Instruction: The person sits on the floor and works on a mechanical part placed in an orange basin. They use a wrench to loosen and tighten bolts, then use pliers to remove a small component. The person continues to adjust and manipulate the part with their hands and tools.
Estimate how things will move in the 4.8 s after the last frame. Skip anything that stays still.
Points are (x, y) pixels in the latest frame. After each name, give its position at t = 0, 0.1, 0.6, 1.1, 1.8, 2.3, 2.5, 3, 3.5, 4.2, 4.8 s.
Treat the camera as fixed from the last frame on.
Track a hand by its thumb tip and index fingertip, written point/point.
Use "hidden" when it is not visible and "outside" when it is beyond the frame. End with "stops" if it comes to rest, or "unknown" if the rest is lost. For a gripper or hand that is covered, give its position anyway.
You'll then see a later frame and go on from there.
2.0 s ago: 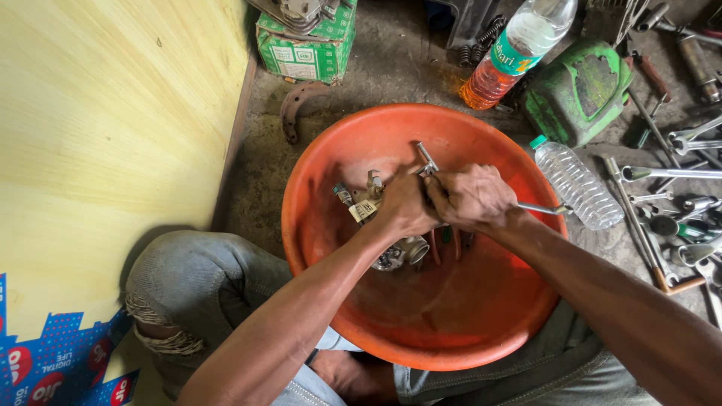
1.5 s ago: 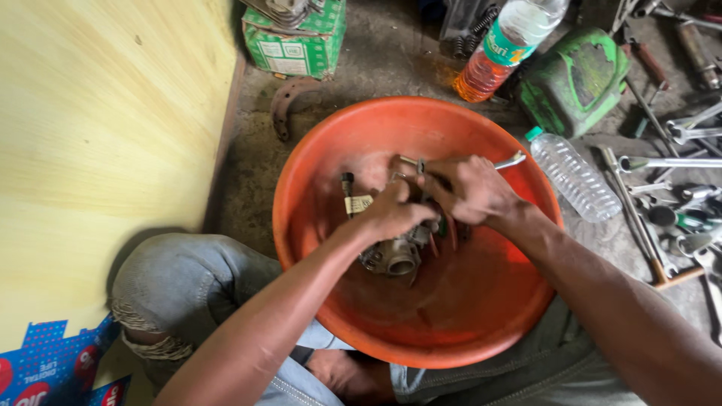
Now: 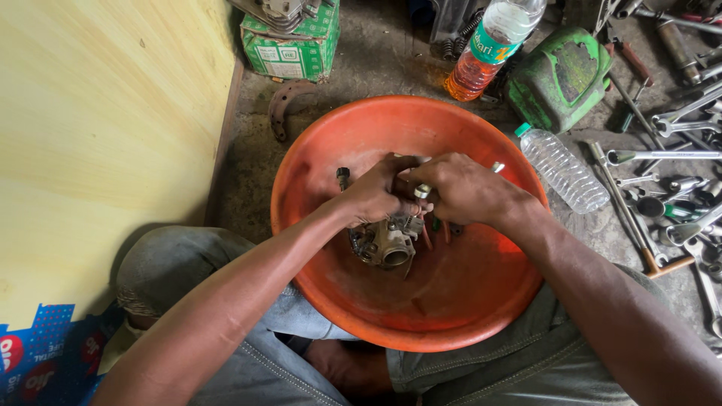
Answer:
silver ring wrench: (460, 179) (467, 178) (469, 178) (474, 181) (471, 177) (468, 178) (475, 182) (498, 176) (497, 175) (470, 172) (471, 175)
slim steel socket bit: (422, 194) (428, 188) (425, 183) (426, 186) (423, 188) (424, 191) (427, 186) stops
left hand: (421, 212)/(427, 173) (418, 211)/(422, 170) (420, 212)/(423, 167) (418, 213)/(422, 166) (425, 216)/(426, 165) (419, 215)/(427, 172) (418, 211)/(424, 173) (420, 209)/(424, 173) (417, 205)/(421, 178) (423, 208)/(426, 170) (418, 209)/(418, 149)
right hand: (425, 203)/(400, 182) (416, 196)/(400, 180) (415, 194)/(403, 183) (415, 202)/(412, 180) (425, 206)/(407, 181) (423, 204)/(400, 180) (413, 202)/(408, 180) (413, 188)/(422, 173) (416, 194)/(425, 181) (422, 195)/(409, 185) (425, 195)/(400, 181)

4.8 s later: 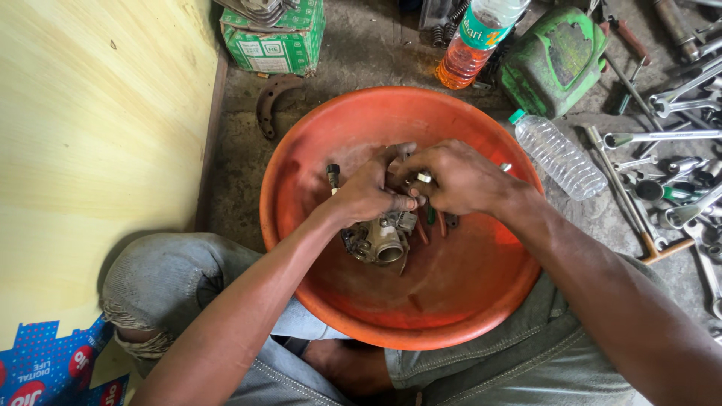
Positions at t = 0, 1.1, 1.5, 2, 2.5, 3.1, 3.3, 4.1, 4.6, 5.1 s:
silver ring wrench: (466, 171) (465, 170) (470, 174) (468, 172) (470, 173) (508, 155) (510, 154) (456, 173) (470, 185) (450, 213)
slim steel socket bit: (423, 179) (422, 180) (420, 179) (420, 180) (423, 183) (448, 149) (444, 140) (402, 158) hidden hidden
left hand: (415, 207)/(413, 147) (418, 208)/(423, 176) (418, 211)/(421, 174) (421, 206)/(420, 181) (420, 216)/(414, 198) (420, 211)/(416, 199) (413, 197)/(409, 183) (399, 184)/(402, 159) (402, 181)/(406, 169) (390, 181)/(400, 177)
right hand: (421, 193)/(395, 180) (415, 192)/(397, 177) (415, 191)/(409, 181) (421, 192)/(405, 180) (413, 183)/(413, 176) (448, 131)/(455, 125) (451, 124)/(460, 120) (392, 167)/(408, 160) (446, 117)/(432, 133) (401, 157)/(394, 152)

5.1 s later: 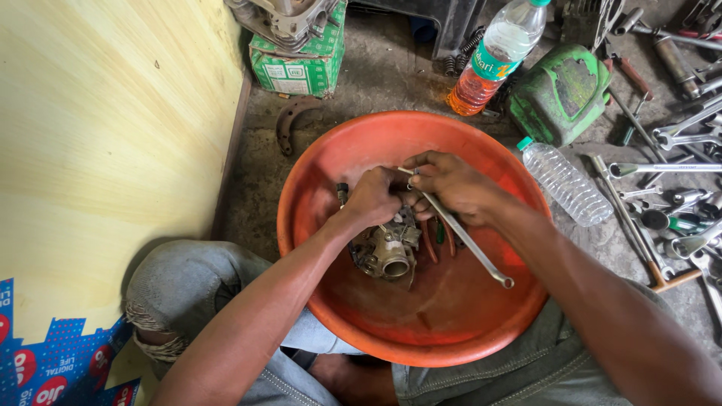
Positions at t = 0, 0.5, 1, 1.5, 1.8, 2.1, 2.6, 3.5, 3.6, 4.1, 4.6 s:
silver ring wrench: (460, 232) (445, 245) (458, 238) (464, 236) (470, 236) (474, 237) (461, 216) (492, 218) (492, 216) (492, 197) (483, 173)
metal throttle body with tagged cable: (386, 246) (387, 246) (388, 247) (388, 247) (386, 245) (387, 247) (390, 249) (401, 250) (403, 252) (409, 254) (410, 245)
left hand: (401, 198)/(411, 195) (399, 198)/(411, 194) (400, 198)/(413, 192) (400, 198)/(411, 191) (406, 196)/(413, 191) (401, 198)/(411, 189) (407, 219)/(399, 202) (433, 243)/(418, 241) (427, 240)/(419, 241) (431, 249)/(427, 240) (445, 249)/(440, 246)
right hand: (413, 176)/(406, 170) (413, 178)/(410, 175) (415, 181)/(411, 180) (413, 181)/(412, 181) (409, 183)/(412, 183) (410, 178)/(420, 175) (411, 182)/(425, 186) (404, 183)/(421, 186) (403, 183)/(421, 188) (405, 193)/(398, 171) (400, 187)/(400, 172)

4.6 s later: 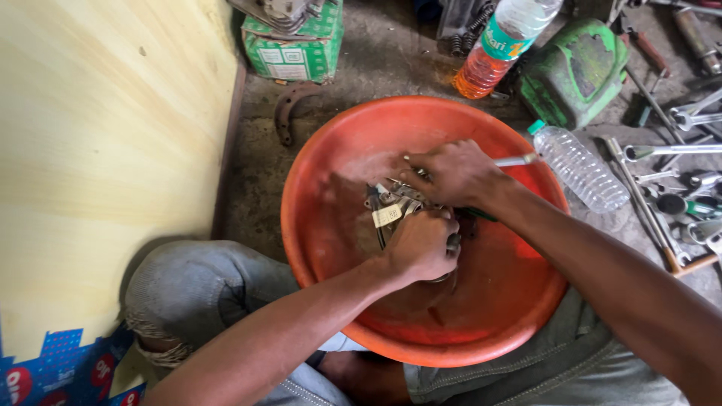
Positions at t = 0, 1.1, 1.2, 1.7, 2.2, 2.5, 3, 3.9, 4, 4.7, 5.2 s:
silver ring wrench: (492, 165) (489, 188) (479, 166) (494, 165) (507, 191) hidden hidden hidden hidden hidden (478, 204)
metal throttle body with tagged cable: (415, 239) (389, 252) (414, 237) stops
silver carburetor body with round flange: hidden hidden (391, 191) (400, 183) (373, 170) (386, 181) (390, 174) (380, 184) (381, 184) (383, 177) (380, 148)
slim steel socket bit: hidden hidden (411, 142) (431, 142) (433, 134) (429, 145) (425, 145) (415, 147) (414, 147) (412, 145) (416, 134)
left hand: (451, 243)/(446, 239) (410, 181)/(396, 189) (395, 164)/(380, 181) (395, 189)/(389, 169) (366, 113)/(370, 97) (379, 198)/(364, 165) (384, 182)/(379, 144) (391, 133)/(393, 160) (391, 132)/(393, 160) (391, 134)/(397, 145) (363, 103)/(387, 127)
right hand: (405, 179)/(405, 164) (410, 158)/(422, 164) (429, 125)/(435, 133) (450, 124)/(455, 143) (457, 114)/(458, 143) (446, 125)/(452, 150) (439, 128)/(445, 152) (438, 119)/(441, 149) (433, 123)/(435, 149) (430, 120)/(434, 154) (428, 116)/(433, 154)

